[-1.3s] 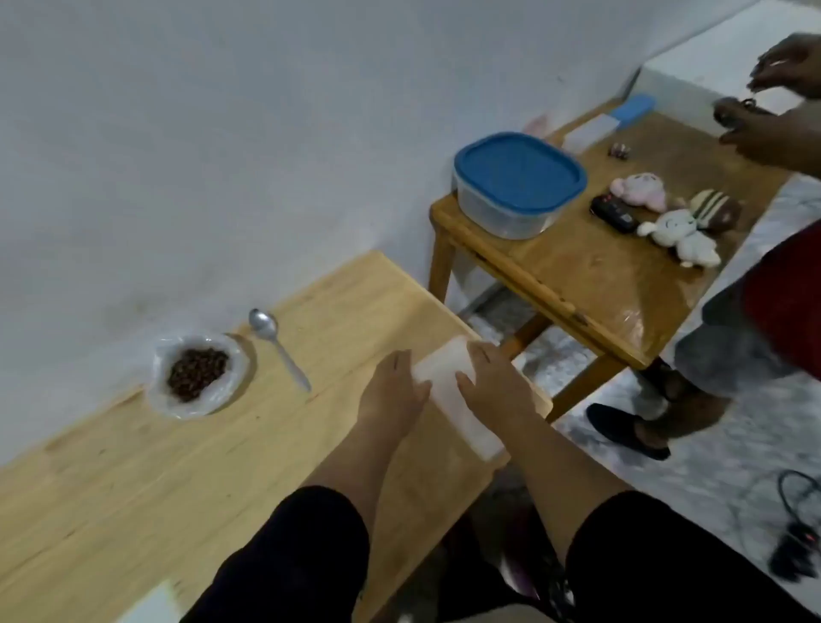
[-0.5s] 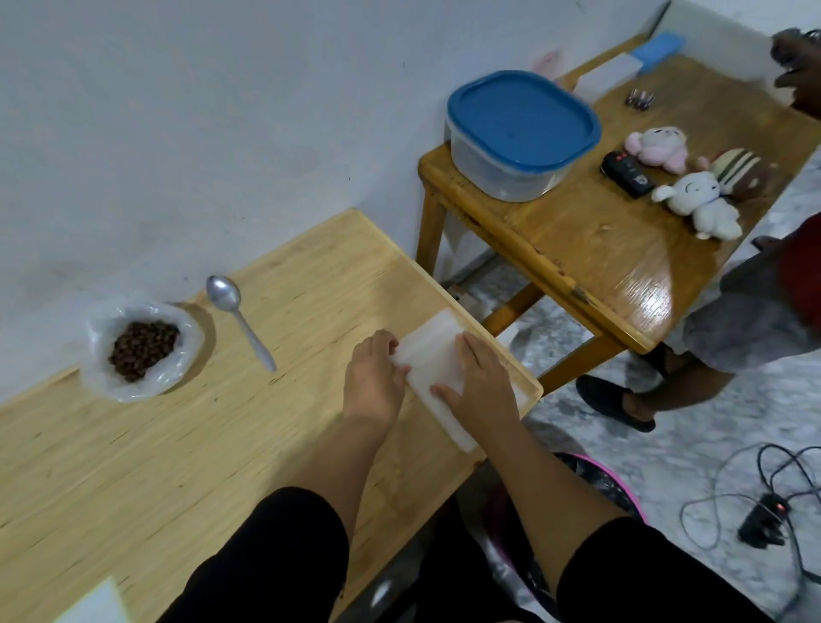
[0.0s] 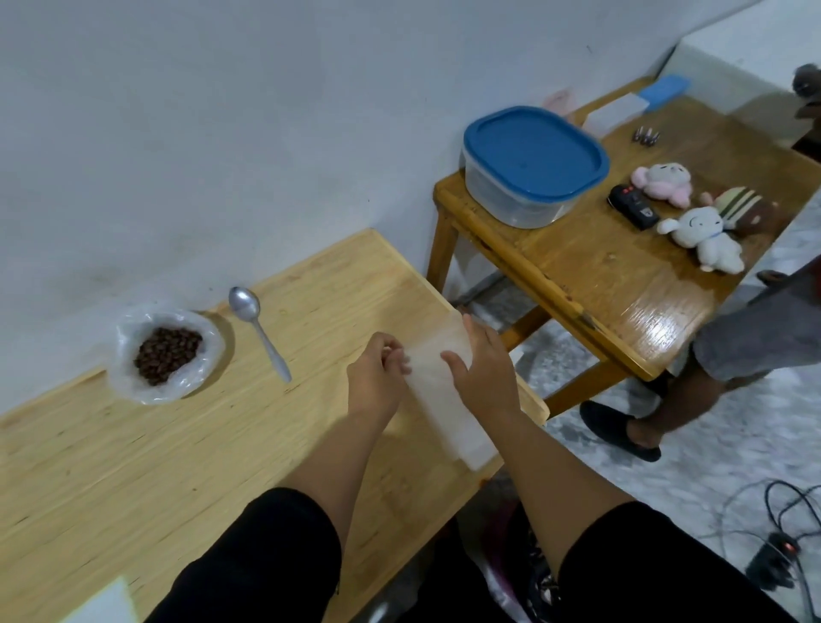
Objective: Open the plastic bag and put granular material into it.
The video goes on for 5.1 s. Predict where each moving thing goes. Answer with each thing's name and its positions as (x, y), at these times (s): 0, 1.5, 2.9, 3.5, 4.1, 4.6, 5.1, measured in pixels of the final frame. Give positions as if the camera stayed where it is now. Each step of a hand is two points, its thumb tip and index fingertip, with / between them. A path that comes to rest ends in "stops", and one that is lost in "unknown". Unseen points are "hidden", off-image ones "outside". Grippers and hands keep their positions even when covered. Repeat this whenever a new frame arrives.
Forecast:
translucent zip plastic bag: (440, 385) outside outside outside outside (29, 419) (62, 416)
metal spoon: (259, 330) (259, 330) (259, 330) (259, 330) (259, 330) (254, 326) (242, 306)
left hand: (389, 348)/(399, 349) outside/(3, 354) outside (66, 467)/outside (59, 458)/outside (107, 422)/outside (130, 417)/(19, 383)
right hand: (445, 348)/(468, 312) outside (37, 366)/(28, 374) (1, 402)/outside (152, 354)/(137, 344) (257, 337)/(259, 336) (249, 322)/(243, 311)

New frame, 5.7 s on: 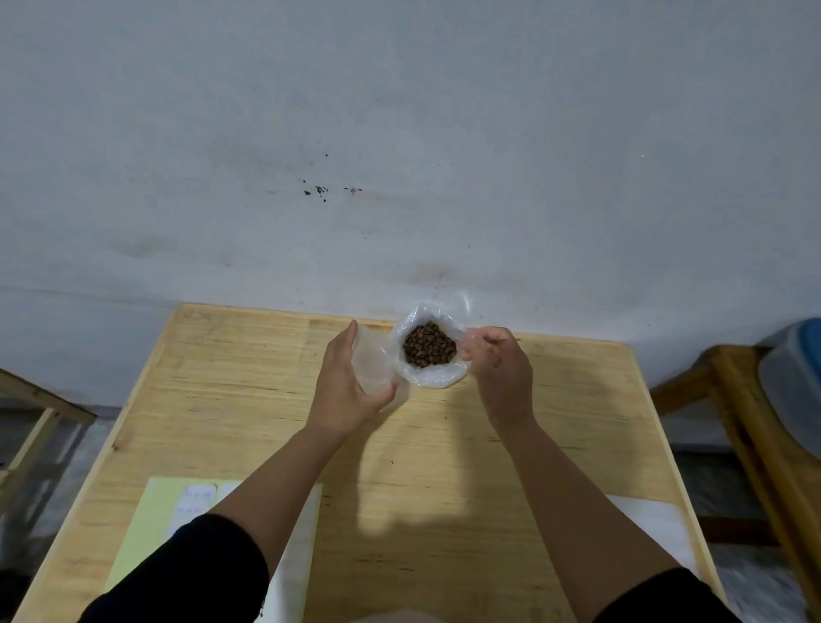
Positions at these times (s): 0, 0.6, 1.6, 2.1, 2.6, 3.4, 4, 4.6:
translucent zip plastic bag: (373, 362) (383, 370) (390, 376) (391, 375) (396, 373) stops
metal spoon: (472, 334) (468, 353) (467, 346) (462, 358) (454, 342) (470, 353) (480, 340) (509, 369)
left hand: (399, 383)/(351, 319) (410, 384)/(365, 324) (415, 390)/(371, 330) (416, 391)/(373, 330) (419, 387)/(374, 325) stops
right hand: (474, 333)/(466, 338) (477, 353)/(462, 354) (491, 345)/(474, 344) (479, 357)/(465, 359) (480, 336)/(463, 338) (487, 351)/(475, 352) (503, 339)/(494, 336) (515, 384)/(518, 380)

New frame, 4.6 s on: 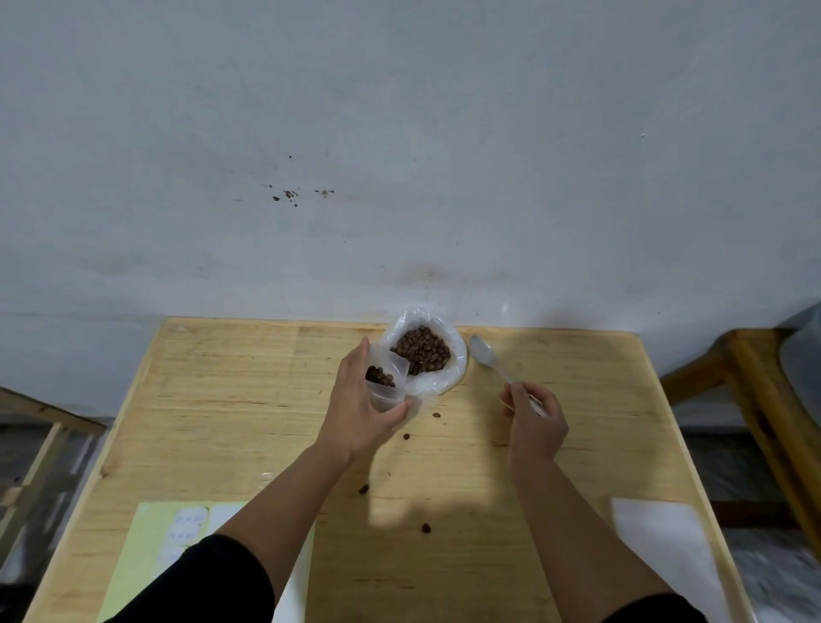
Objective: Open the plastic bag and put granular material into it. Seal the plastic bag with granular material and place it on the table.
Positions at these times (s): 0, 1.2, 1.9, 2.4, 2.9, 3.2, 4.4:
translucent zip plastic bag: (386, 378) (397, 376) (379, 438) (384, 432) (380, 524) (375, 572) (379, 554)
metal spoon: (505, 375) hidden (489, 399) stops
left hand: (417, 399)/(364, 333) (433, 405)/(373, 315) (346, 359)/(330, 329) (364, 371)/(364, 370) (371, 443)/(368, 433) (364, 497)/(365, 482) (625, 526)/(614, 476)
right hand: (515, 385)/(519, 382) (414, 350)/(411, 345) (411, 365)/(403, 361) (405, 374)/(401, 367) (385, 445)/(386, 430) (388, 497)/(387, 477) (645, 575)/(692, 542)

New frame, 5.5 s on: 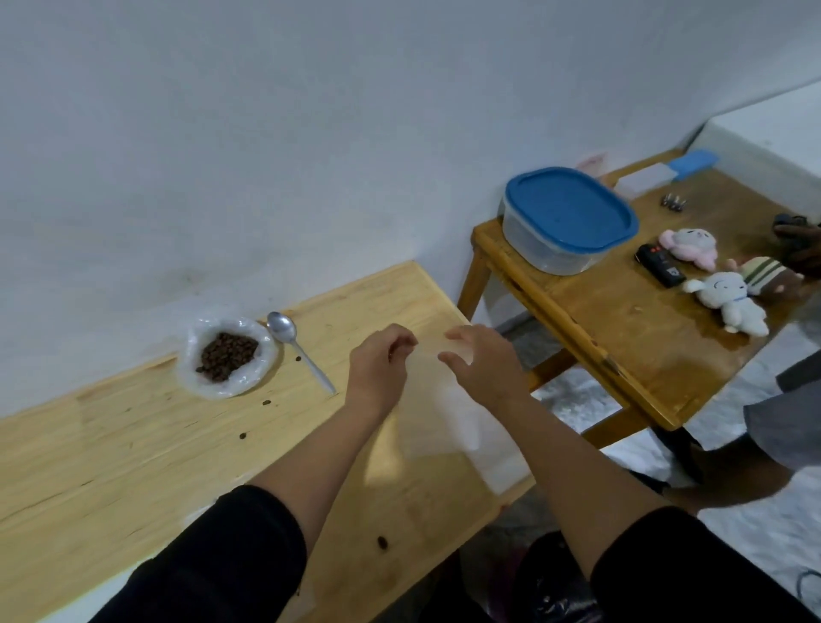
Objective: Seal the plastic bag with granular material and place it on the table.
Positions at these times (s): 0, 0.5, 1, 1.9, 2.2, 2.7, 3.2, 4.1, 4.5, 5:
translucent zip plastic bag: (432, 392) (229, 349) (155, 377) (153, 358) (154, 361) (138, 374) (131, 408) (148, 400) (162, 403) (174, 406)
metal spoon: (301, 352) (301, 352) (301, 352) (301, 352) (301, 352) (301, 352) (301, 352) (296, 346) (280, 327) (250, 332)
left hand: (403, 346)/(414, 346) (205, 311)/(197, 306) (125, 344)/(137, 344) (143, 352)/(142, 341) (145, 360)/(138, 351) (147, 381)/(99, 334) (166, 424)/(98, 350) (194, 405)/(99, 362) (203, 411)/(109, 370) (212, 408)/(123, 374)
right hand: (440, 351)/(449, 333) (238, 327)/(234, 325) (137, 370)/(136, 349) (171, 354)/(147, 367) (160, 367)/(152, 365) (167, 360)/(132, 359) (162, 382)/(128, 378) (312, 365)/(314, 358) (296, 334)/(290, 328) (268, 325)/(253, 328)

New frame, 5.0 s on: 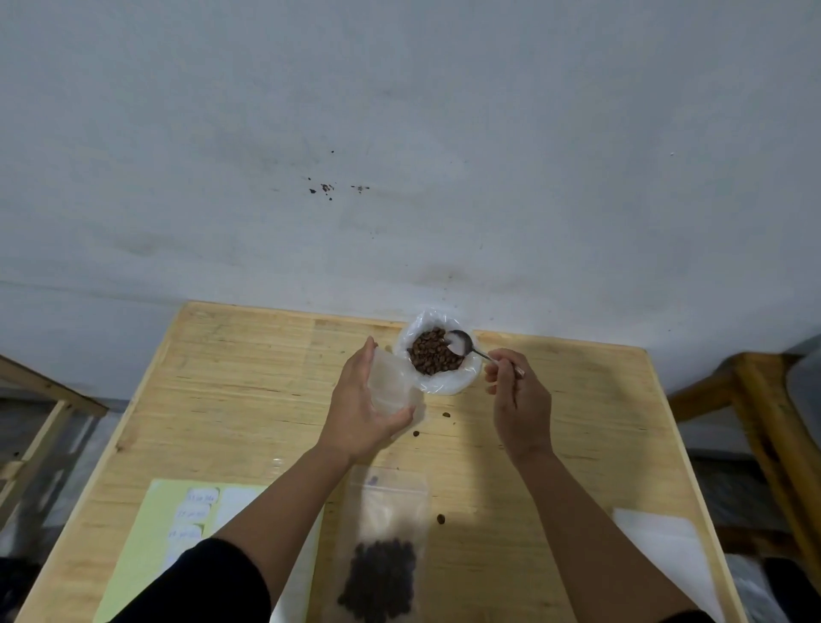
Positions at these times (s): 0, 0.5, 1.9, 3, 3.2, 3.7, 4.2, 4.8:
translucent zip plastic bag: (391, 383) (395, 378) (401, 376) (402, 374) (402, 375) (404, 374) (404, 376) (412, 371)
metal spoon: (485, 357) (483, 363) (475, 352) (477, 350) (465, 351) (519, 373) (511, 387) (511, 395)
left hand: (418, 404)/(369, 333) (423, 399)/(374, 330) (425, 398)/(377, 328) (427, 396)/(378, 326) (429, 395)/(380, 325) (431, 398)/(381, 326) (428, 402)/(380, 328) (444, 399)/(391, 306)
right hand: (505, 360)/(486, 353) (516, 368)/(497, 362) (518, 348)/(495, 346) (521, 348)/(497, 346) (502, 345)/(478, 342) (534, 403)/(532, 389) (522, 420)/(519, 418) (437, 355)/(435, 345)

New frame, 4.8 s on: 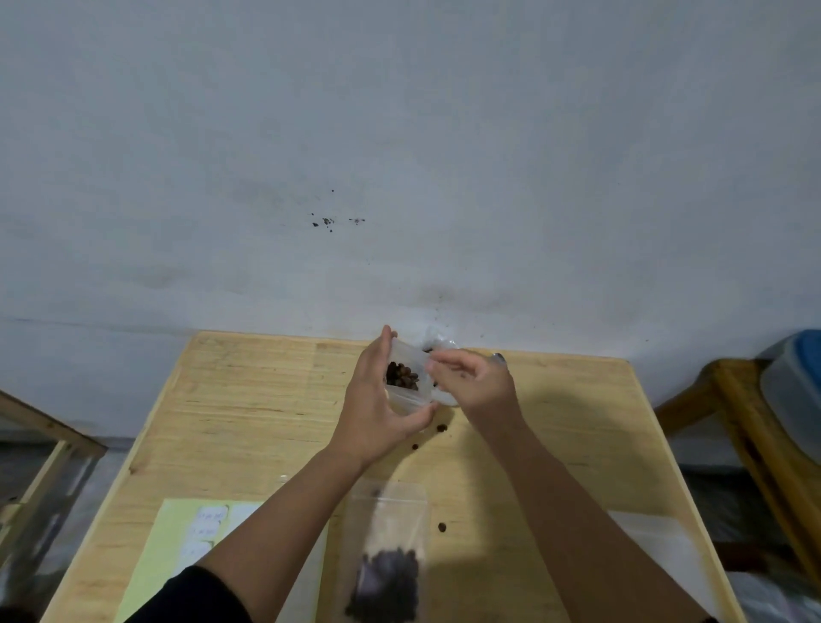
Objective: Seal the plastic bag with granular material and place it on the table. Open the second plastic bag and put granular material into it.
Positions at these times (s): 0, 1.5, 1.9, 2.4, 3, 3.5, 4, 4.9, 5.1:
translucent zip plastic bag: (408, 378) (427, 432) (410, 459) (377, 578) (408, 570) stops
translucent zip plastic bag: hidden hidden hidden hidden hidden (683, 605) (667, 588) (628, 515) (570, 433)
left hand: (438, 404)/(387, 322) (405, 341)/(413, 334) (396, 359)/(397, 357) (373, 481)/(375, 469) (411, 479)/(414, 449) (584, 510)/(586, 472) (615, 529)/(610, 503) (596, 440)/(620, 444) (553, 373)/(537, 340)
right hand: (430, 363)/(428, 355) (441, 348)/(438, 341) (417, 370)/(413, 360) (395, 504)/(392, 498) (436, 515)/(445, 476) (633, 556)/(662, 522) (633, 584)/(672, 556) (649, 471)/(654, 456) (597, 410)/(592, 405)

